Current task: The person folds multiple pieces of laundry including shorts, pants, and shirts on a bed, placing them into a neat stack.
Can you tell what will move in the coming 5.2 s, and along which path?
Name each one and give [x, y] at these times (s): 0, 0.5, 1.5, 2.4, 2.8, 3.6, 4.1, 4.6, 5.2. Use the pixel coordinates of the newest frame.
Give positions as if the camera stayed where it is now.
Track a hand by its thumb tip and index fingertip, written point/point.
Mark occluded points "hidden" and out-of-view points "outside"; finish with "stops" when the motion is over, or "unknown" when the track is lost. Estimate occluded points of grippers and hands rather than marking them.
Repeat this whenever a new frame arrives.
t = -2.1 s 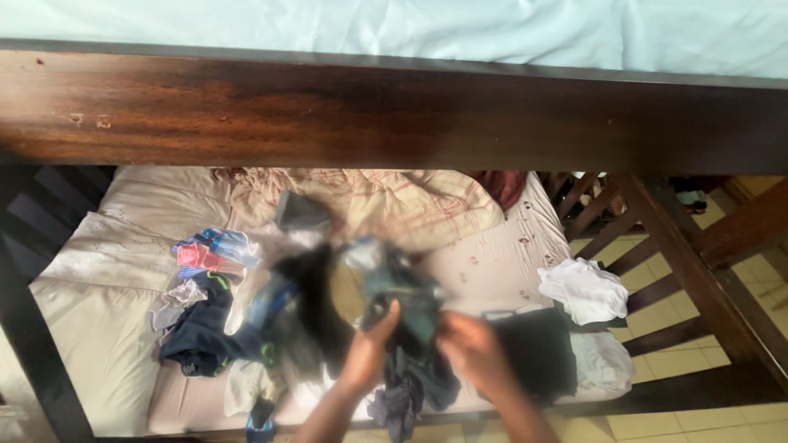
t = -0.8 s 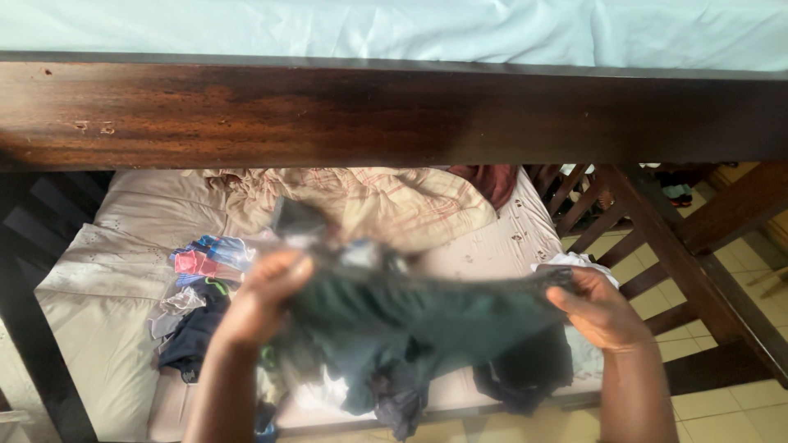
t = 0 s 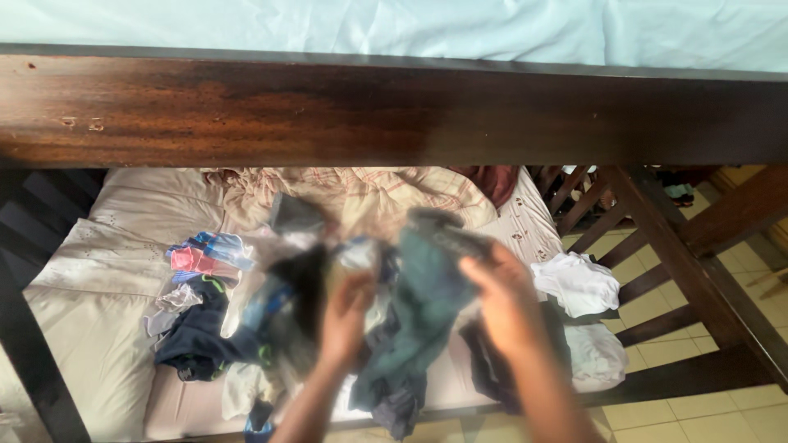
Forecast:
dark green plaid boxer shorts: [419, 308] [450, 277] [501, 244] [432, 318] [429, 319] [430, 307] [412, 308] [416, 272] [468, 285]
left hand: [370, 290]/[374, 276] [381, 307]/[377, 297] [373, 304]/[364, 286] [366, 306]/[370, 307] [378, 302]/[372, 303] [354, 299]/[369, 277] [368, 292]/[400, 291] [375, 277]/[411, 267] [388, 332]/[398, 359]
right hand: [469, 261]/[461, 242] [546, 226]/[533, 198] [621, 180]/[581, 170] [475, 322]/[467, 315] [489, 309]/[487, 296] [518, 250]/[510, 254] [471, 281]/[487, 271] [482, 314]/[433, 305] [496, 281]/[485, 274]

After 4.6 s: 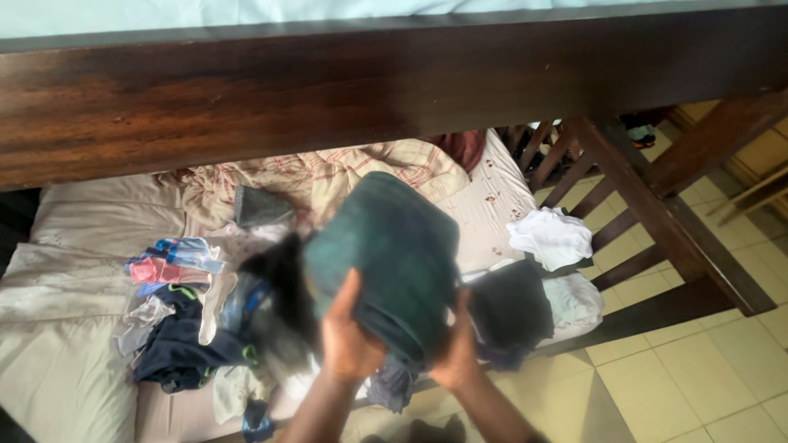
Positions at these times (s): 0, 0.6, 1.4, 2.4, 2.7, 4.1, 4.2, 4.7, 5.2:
dark green plaid boxer shorts: [388, 265] [448, 269] [391, 309] [464, 334] [513, 293] [527, 304] stops
purple-gray drawstring shorts: [392, 384] [392, 384] [392, 384] [392, 384] [392, 384] [348, 290] [342, 296] [351, 372] [390, 396]
left hand: [348, 270]/[387, 253] [373, 319]/[387, 344] [303, 290]/[378, 278] [415, 334]/[415, 315] [469, 294]/[464, 269] [357, 332]/[371, 334] [361, 326]/[370, 318] [392, 355]/[389, 326] [393, 340]/[392, 306]
right hand: [466, 292]/[416, 287] [478, 258]/[466, 250] [444, 278]/[428, 281] [495, 352]/[492, 346] [520, 341]/[520, 338] [403, 351]/[383, 345] [411, 349]/[398, 341] [429, 310]/[425, 294] [430, 315]/[417, 308]

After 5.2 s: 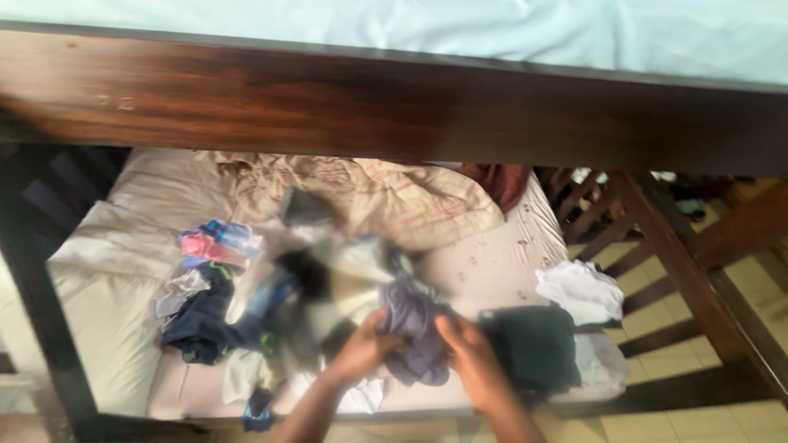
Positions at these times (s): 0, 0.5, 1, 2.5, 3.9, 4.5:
purple-gray drawstring shorts: [415, 332] [435, 325] [396, 336] [414, 325] [423, 336] [400, 310]
left hand: [406, 341]/[409, 311] [430, 336]/[425, 304] [390, 286]/[397, 277] [354, 266]/[353, 259] [411, 300]/[417, 287] [411, 291]/[410, 292]
right hand: [443, 323]/[431, 317] [463, 334]/[461, 304] [436, 362]/[430, 341] [494, 289]/[496, 276] [449, 305]/[438, 274] [441, 325]/[439, 290]

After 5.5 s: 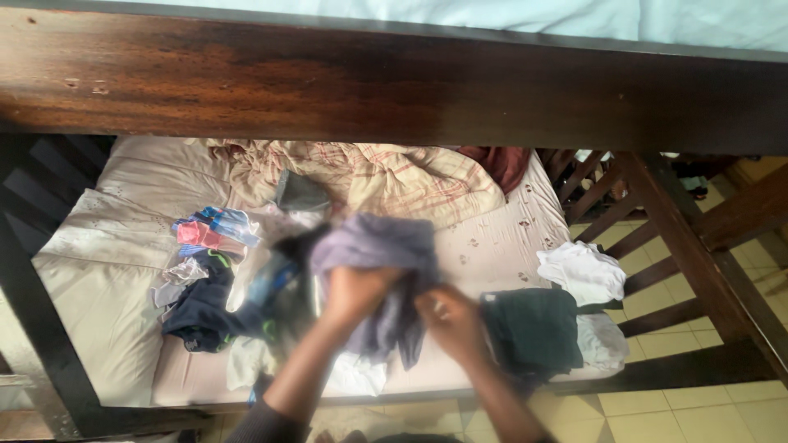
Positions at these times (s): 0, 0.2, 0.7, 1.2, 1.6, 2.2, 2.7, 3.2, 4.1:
purple-gray drawstring shorts: [382, 273] [380, 274] [386, 291] [413, 302] [402, 302] [405, 299] [432, 333] [425, 292] [428, 296]
left hand: [402, 263]/[403, 253] [392, 257]/[391, 251] [399, 272]/[390, 250] [408, 245]/[420, 239] [413, 252]/[410, 249] [419, 310]/[414, 254] [402, 296]/[415, 272] [401, 271]/[414, 275] [394, 304]/[408, 288]
right hand: [419, 303]/[423, 296] [458, 285]/[453, 281] [463, 284]/[458, 277] [461, 277]/[448, 267] [460, 267]/[444, 274] [461, 249]/[439, 244] [481, 272]/[450, 273] [447, 284]/[441, 272] [477, 222]/[463, 215]

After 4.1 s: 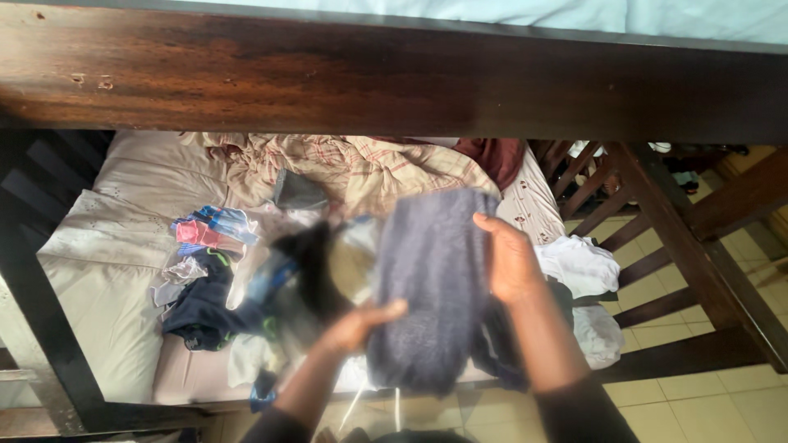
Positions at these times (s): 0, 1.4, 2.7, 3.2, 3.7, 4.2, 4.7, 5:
purple-gray drawstring shorts: [428, 289] [527, 310] [522, 306] [537, 313] stops
black garment: [313, 268] [313, 268] [313, 268] [313, 268] [332, 275] [311, 282] [381, 353] [411, 346]
left hand: [393, 299]/[407, 285] [444, 336]/[445, 325] [485, 352]/[481, 341] [424, 372]/[418, 367] [349, 410]/[354, 402] [371, 348]/[351, 329] [402, 326]/[410, 317] [400, 321]/[404, 306]
right hand: [476, 218]/[462, 211] [546, 322]/[534, 311] [503, 327]/[531, 303] [427, 343]/[428, 334] [375, 346]/[373, 344] [381, 329]/[378, 322] [420, 338]/[410, 301] [450, 315]/[449, 303]

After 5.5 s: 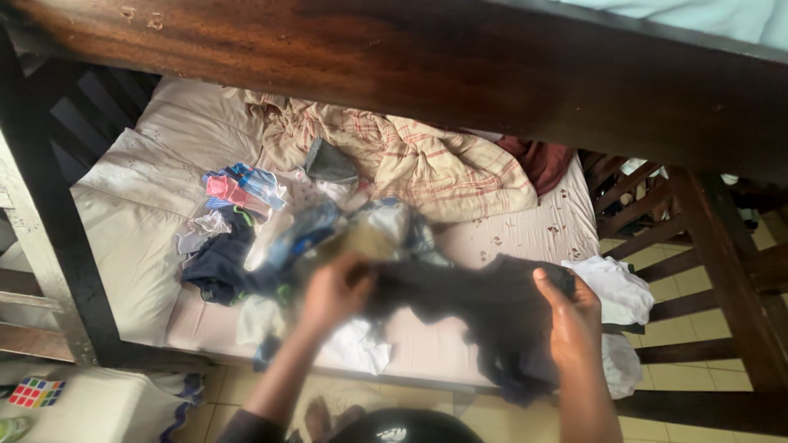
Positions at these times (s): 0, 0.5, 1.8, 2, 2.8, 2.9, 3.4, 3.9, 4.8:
black garment: [474, 302] [440, 314] [433, 328] [432, 298] [424, 305] [423, 304] [422, 314] [422, 298] [433, 314]
left hand: [372, 281]/[373, 267] [365, 291]/[357, 276] [427, 264]/[433, 267] [423, 268]/[407, 240] [403, 302]/[402, 267] [401, 302]/[400, 272] [407, 277]/[422, 270] [386, 260]/[411, 258] [363, 262]/[404, 267]
right hand: [539, 277]/[545, 265] [537, 286]/[536, 282] [441, 289]/[441, 267] [464, 286]/[451, 268] [490, 306]/[477, 287] [489, 304]/[475, 280] [480, 300]/[489, 272] [503, 284]/[504, 276] [511, 270]/[465, 270]

